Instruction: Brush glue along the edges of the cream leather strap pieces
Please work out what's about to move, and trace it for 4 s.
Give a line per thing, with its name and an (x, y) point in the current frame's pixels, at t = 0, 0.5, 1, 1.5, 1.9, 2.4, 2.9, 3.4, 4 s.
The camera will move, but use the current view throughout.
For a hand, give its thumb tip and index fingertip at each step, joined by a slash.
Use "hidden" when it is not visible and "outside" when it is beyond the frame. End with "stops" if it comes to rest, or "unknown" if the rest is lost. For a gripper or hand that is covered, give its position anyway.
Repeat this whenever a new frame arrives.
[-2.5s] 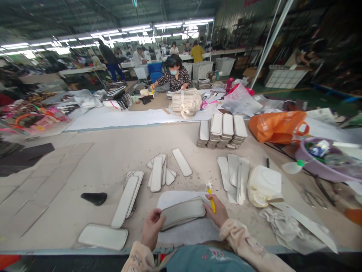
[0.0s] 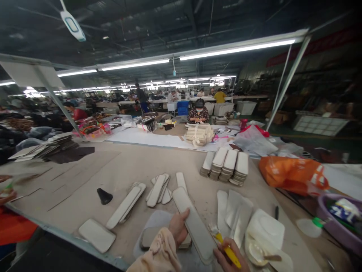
yellow-handled glue brush: hidden hidden (226, 243) (214, 252) (199, 256) (161, 231) (151, 230) (183, 230) (153, 236)
cream leather strap piece: (193, 224) (180, 196) (182, 186) stops
left hand: (191, 209)/(190, 208) (181, 182)/(179, 182) (183, 180)/(180, 178) (145, 261)/(148, 227) (145, 254)/(152, 225) (144, 253)/(150, 226) (144, 250)/(149, 227) (144, 249)/(150, 226) (145, 247)/(150, 226)

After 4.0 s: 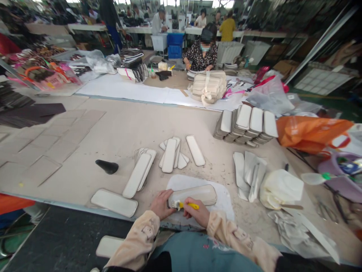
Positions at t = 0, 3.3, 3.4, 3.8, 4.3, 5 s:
yellow-handled glue brush: (187, 206) hidden (335, 238) (258, 208) (219, 191) (215, 188)
thin white lining strip: hidden (264, 195) (273, 209) (226, 229) (193, 197) (191, 194)
left hand: (174, 209)/(174, 191) (256, 191)/(255, 192) (253, 198)/(248, 197) (196, 222)/(188, 217) (169, 198)/(167, 198) (168, 196)/(168, 195)

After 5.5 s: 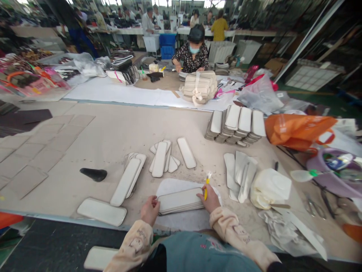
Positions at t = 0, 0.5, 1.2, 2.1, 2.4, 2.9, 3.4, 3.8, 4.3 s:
yellow-handled glue brush: (206, 189) (206, 189) (205, 190) (207, 190) (207, 190) (192, 199) (172, 201) (198, 193) (211, 199)
cream leather strap piece: (181, 200) (181, 200) (181, 200) (181, 200) (181, 200) (181, 200) (181, 200) (181, 200) (193, 215)
thin white lining strip: (181, 199) (181, 200) (180, 200) (182, 199) (182, 199) (179, 201) (182, 200) (176, 202) (186, 209)
left hand: (158, 202)/(157, 198) (158, 202)/(158, 198) (159, 202)/(158, 200) (159, 203)/(158, 202) (159, 204)/(158, 202) (160, 203)/(158, 202) (161, 204)/(159, 205) (161, 204)/(159, 205) (183, 214)/(178, 212)
right hand: (200, 193)/(203, 189) (201, 194)/(203, 190) (201, 193)/(203, 190) (200, 194)/(203, 190) (200, 194)/(203, 191) (189, 203)/(188, 202) (171, 211)/(170, 204) (195, 198)/(195, 196) (205, 213)/(210, 204)

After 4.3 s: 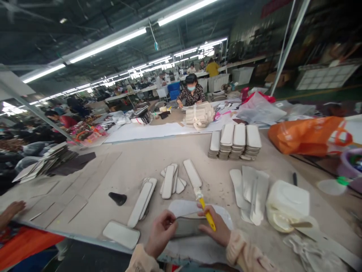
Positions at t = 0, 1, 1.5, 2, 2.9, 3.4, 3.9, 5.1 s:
yellow-handled glue brush: (206, 212) (273, 245) (251, 221) (271, 235) (313, 270) (303, 269) (214, 228) (197, 232)
cream leather strap piece: (189, 227) (228, 231) (217, 208) (193, 174) stops
thin white lining strip: (189, 227) (225, 228) (216, 208) (193, 174) stops
left hand: (177, 222)/(174, 222) (200, 208)/(202, 206) (214, 200)/(210, 195) (198, 169)/(196, 167) (248, 202)/(245, 204) (201, 226)/(195, 205) (176, 242)/(174, 217) (174, 241)/(172, 219)
right hand: (202, 227)/(206, 216) (262, 250)/(271, 251) (245, 224)/(250, 227) (263, 234)/(269, 241) (298, 264)/outside (298, 267)/(290, 263) (212, 224)/(211, 229) (197, 231)/(197, 232)

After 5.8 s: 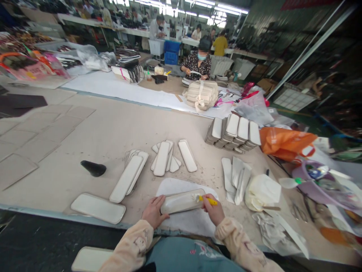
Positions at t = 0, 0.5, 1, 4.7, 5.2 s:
yellow-handled glue brush: (206, 200) (184, 211) (204, 205) hidden hidden
right hand: (203, 197)/(201, 200) (182, 211)/(180, 212) (200, 202)/(198, 206) unknown

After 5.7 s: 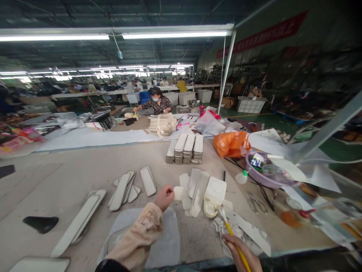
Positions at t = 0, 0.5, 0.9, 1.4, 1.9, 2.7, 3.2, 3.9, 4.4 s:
yellow-handled glue brush: hidden (185, 216) (157, 214) (156, 215) (158, 212) (159, 213) (159, 213) (147, 225) (160, 215)
thin white lining strip: (180, 193) (154, 238) (131, 231) (133, 232) (134, 232) (135, 231) (133, 231) (130, 233) (134, 232)
left hand: (172, 194)/(173, 195) (122, 246)/(119, 251) (104, 251)/(102, 251) (107, 250)/(108, 245) (108, 248)/(110, 243) (111, 247)/(113, 240) (111, 244)/(112, 240) (111, 242)/(114, 237) (109, 246)/(111, 238)

